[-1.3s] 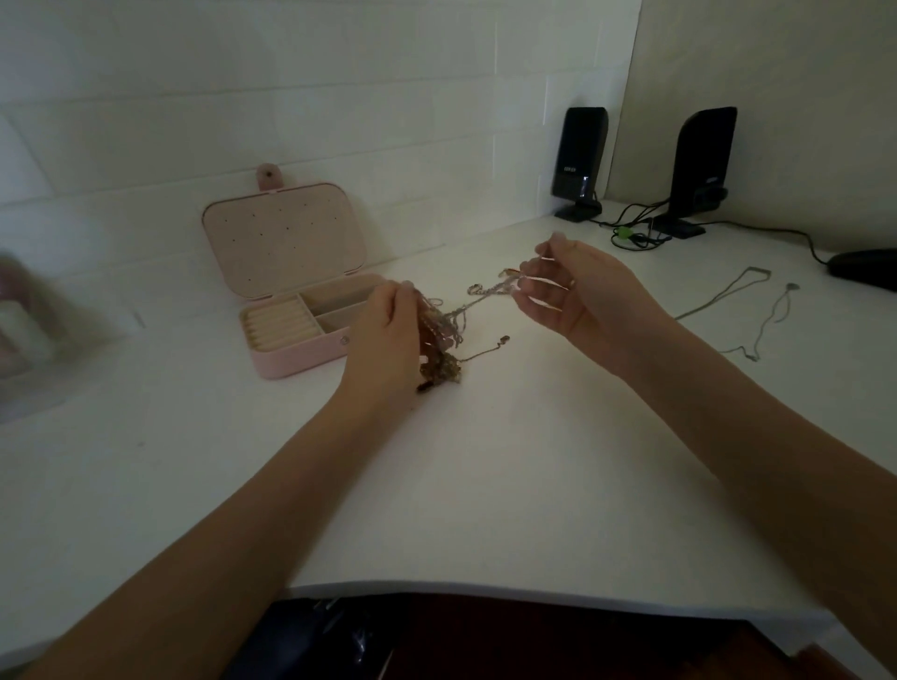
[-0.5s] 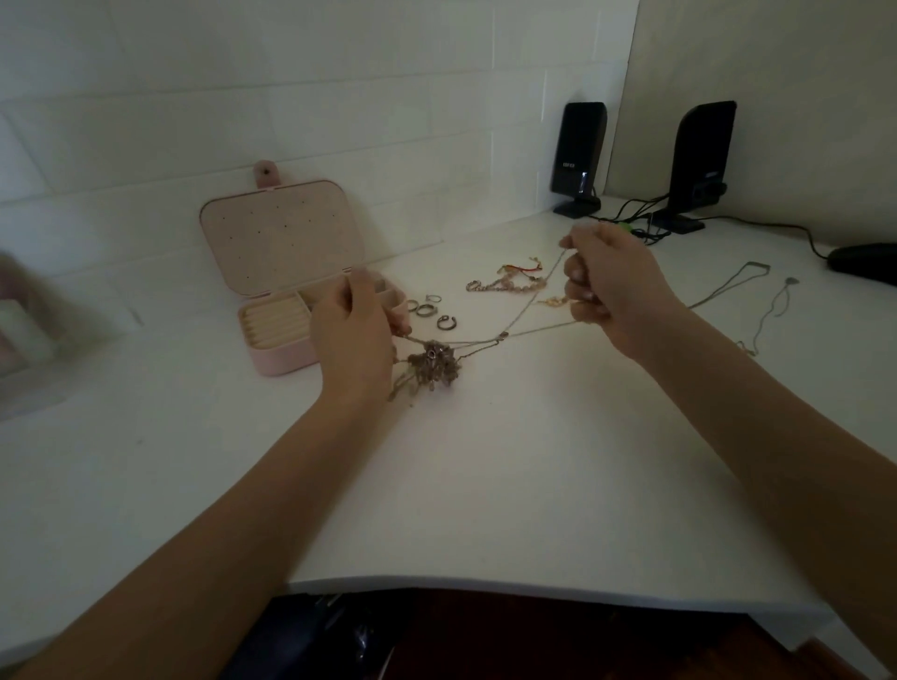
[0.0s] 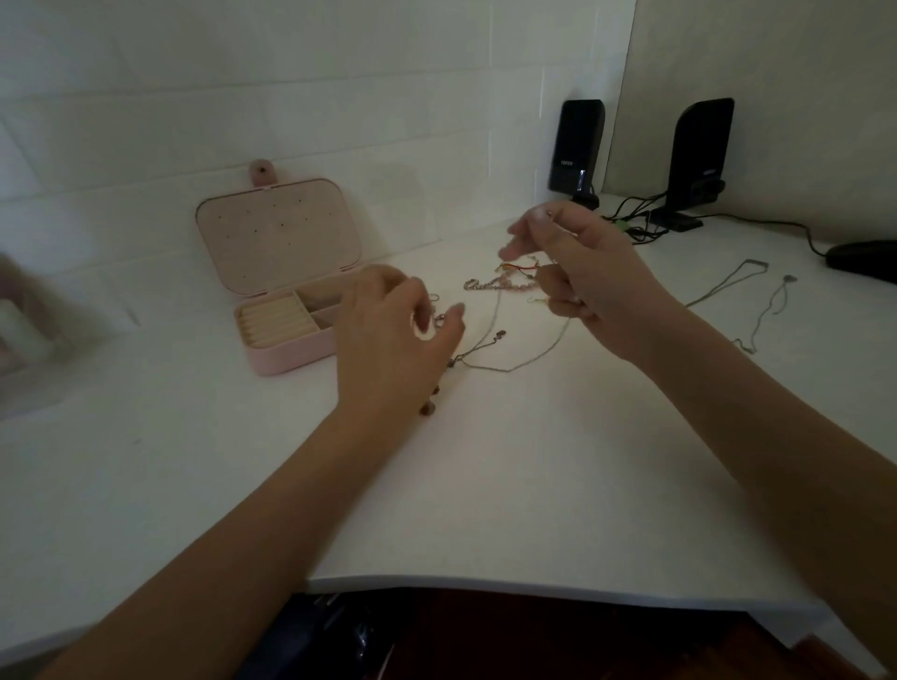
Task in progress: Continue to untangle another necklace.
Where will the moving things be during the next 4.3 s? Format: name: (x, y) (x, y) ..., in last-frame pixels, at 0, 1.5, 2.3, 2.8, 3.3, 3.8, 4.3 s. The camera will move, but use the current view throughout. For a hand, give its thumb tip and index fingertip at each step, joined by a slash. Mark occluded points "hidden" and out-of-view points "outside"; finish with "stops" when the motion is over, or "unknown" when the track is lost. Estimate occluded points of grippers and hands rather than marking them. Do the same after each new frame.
thin silver pendant necklace: (521, 362) (553, 326) (494, 283) (525, 261) (570, 304) (574, 387) (590, 410)
left hand: (455, 303)/(424, 324) (464, 321)/(466, 277) (458, 294)/(474, 323) (456, 298)/(463, 313) (542, 387)/(552, 399) (474, 395)/(488, 366) (591, 339)/(593, 363)
right hand: (530, 214)/(514, 237) (527, 204)/(508, 218) (549, 248)/(540, 250) (633, 183)/(618, 174) (614, 180)/(592, 177) (590, 256)/(572, 264) (607, 299)/(590, 311)

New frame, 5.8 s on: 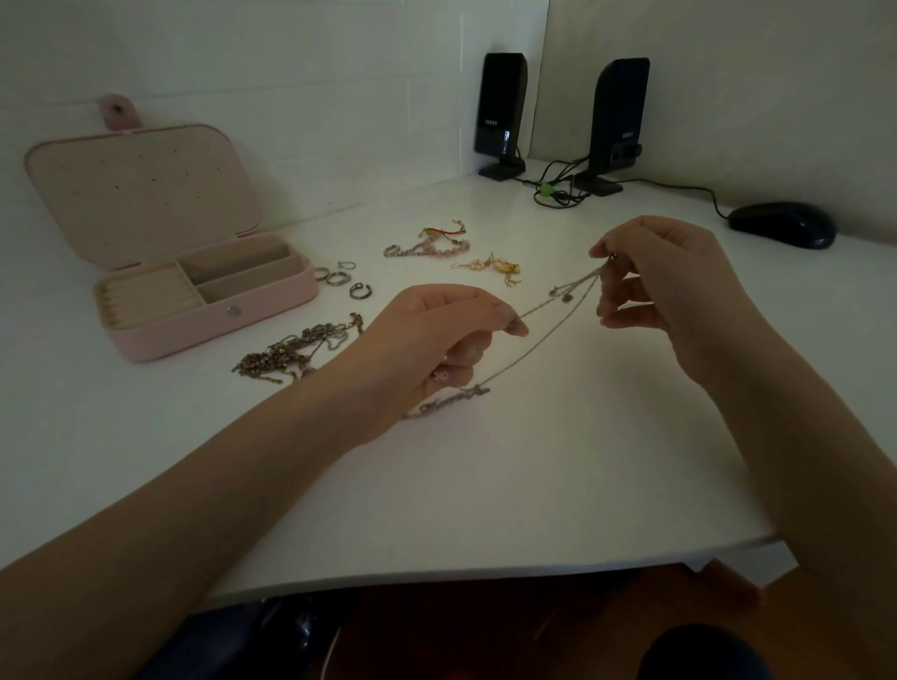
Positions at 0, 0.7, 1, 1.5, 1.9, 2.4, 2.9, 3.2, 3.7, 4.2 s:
thin silver pendant necklace: (535, 341) (509, 360) (507, 360) (508, 358) (509, 360) (497, 347) (503, 352) (503, 353) (503, 355) (503, 335)
left hand: (505, 320)/(524, 345) (497, 324)/(534, 329) (490, 310)/(510, 307) (496, 313)/(508, 328) (491, 313)/(508, 309) (497, 313)/(538, 269) (501, 319)/(530, 288) (503, 322)/(534, 300) (498, 321)/(530, 300) (486, 304)/(495, 313)
right hand: (608, 245)/(586, 253) (524, 280)/(517, 290) (492, 322)/(510, 300) (504, 302)/(500, 300) (507, 302)/(507, 296) (525, 284)/(528, 278) (511, 298)/(507, 289) (511, 298)/(503, 294) (516, 305)/(506, 299) (515, 291)/(512, 289)

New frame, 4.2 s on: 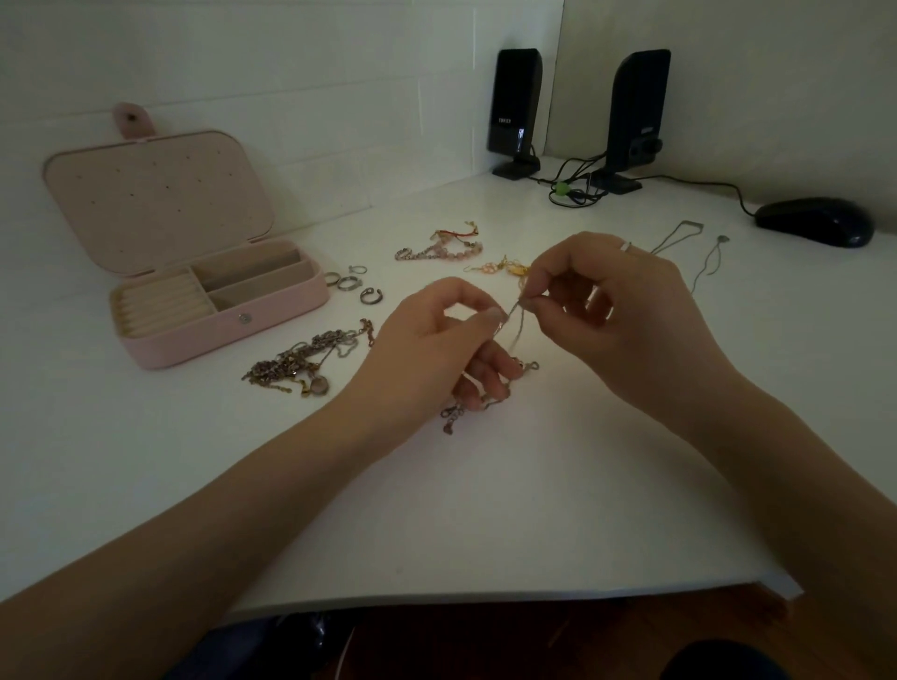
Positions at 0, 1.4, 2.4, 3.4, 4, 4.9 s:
thin silver pendant necklace: (516, 344) (512, 363) (514, 365) (507, 375) (500, 371) (511, 367)
left hand: (498, 311)/(508, 321) (494, 295)/(506, 296) (508, 311)/(510, 299) (497, 332)/(503, 334) (482, 312)/(496, 306) (499, 308)/(500, 312)
right hand: (528, 297)/(525, 296) (513, 295)/(521, 294) (529, 319)/(530, 320) (517, 330)/(520, 324) (511, 321)/(497, 315) (506, 311)/(515, 309)

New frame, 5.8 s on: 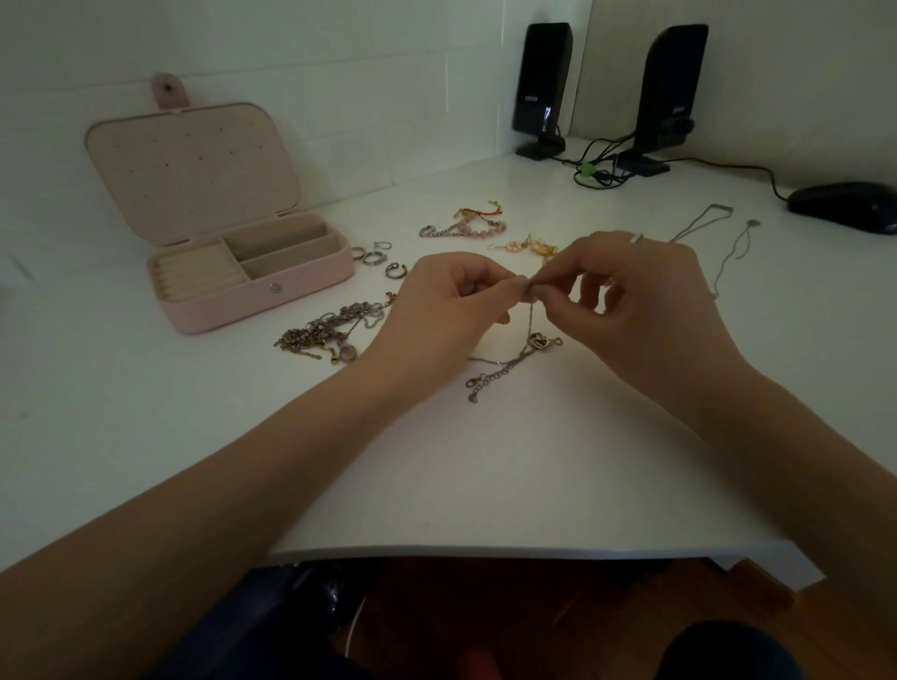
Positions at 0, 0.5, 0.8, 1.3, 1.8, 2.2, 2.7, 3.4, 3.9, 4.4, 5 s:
thin silver pendant necklace: (530, 341) (526, 344) (521, 345) (522, 345) (523, 348) (524, 347) (527, 347) (522, 350) (522, 347) (524, 350) (512, 351)
left hand: (523, 275)/(537, 292) (523, 282)/(528, 306) (519, 278)/(522, 305) (520, 290)/(520, 305) (517, 303)/(523, 307) (523, 295)/(521, 304) (526, 298)/(529, 301) (523, 303)/(524, 307) (525, 301)/(524, 305) (523, 302)/(525, 306) (513, 281)/(520, 287)
right hand: (535, 286)/(529, 285) (533, 292)/(537, 294) (529, 293)/(527, 294) (532, 299)/(534, 298) (533, 307)/(535, 297) (534, 297)/(531, 299) (534, 306)/(537, 303) (534, 308)/(536, 306) (535, 299)/(528, 293) (534, 302)/(530, 304) (536, 290)/(524, 288)

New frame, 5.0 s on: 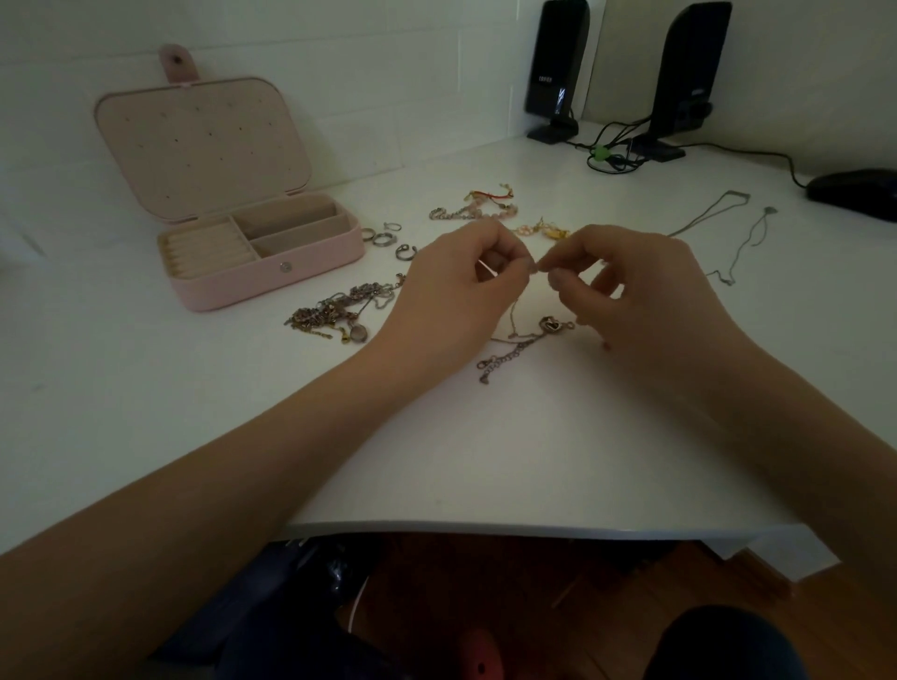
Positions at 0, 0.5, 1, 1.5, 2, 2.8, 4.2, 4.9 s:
left hand: (527, 263)/(534, 269) (528, 260)/(541, 257) (531, 278)/(538, 281) (532, 284)/(531, 291) (527, 276)/(526, 285) (532, 276)/(530, 289) (538, 290)/(537, 298) (534, 284)/(534, 292)
right hand: (550, 272)/(538, 270) (538, 277)/(533, 280) (539, 281)/(541, 290) (545, 290)/(547, 296) (548, 281)/(539, 278) (551, 279)/(550, 276) (545, 293)/(550, 292) (540, 277)/(539, 281)

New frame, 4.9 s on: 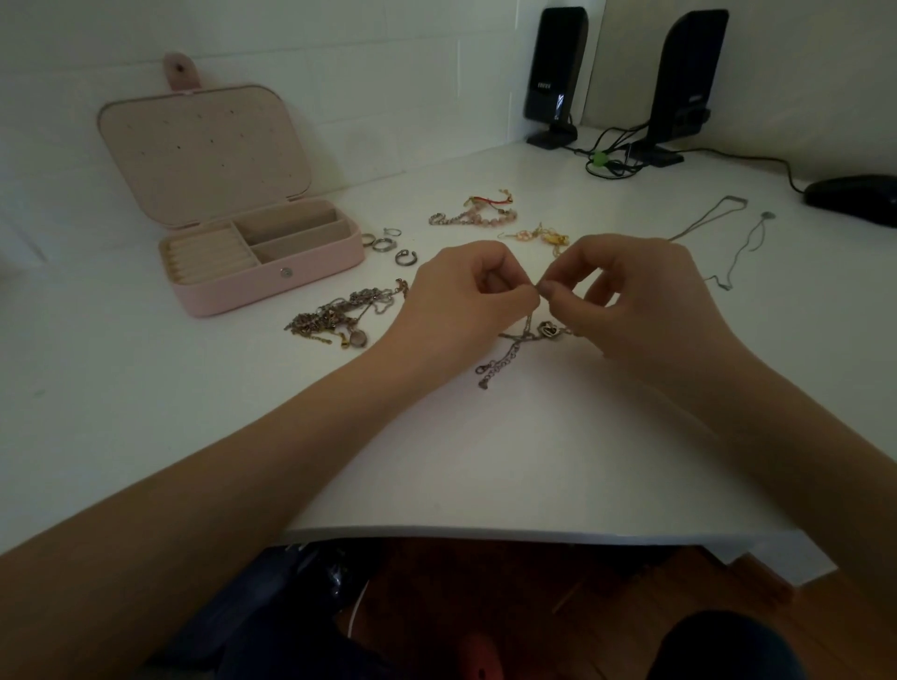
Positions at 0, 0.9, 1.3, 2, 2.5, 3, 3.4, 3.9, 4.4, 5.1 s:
right hand: (538, 283)/(537, 286) (539, 295)/(543, 294) (543, 297)/(544, 292) (547, 289)/(549, 283) (550, 295)/(551, 291) (553, 292)/(555, 285) (551, 292)/(553, 285) (556, 285)/(554, 279) (552, 280)/(543, 280) (553, 282)/(547, 283)

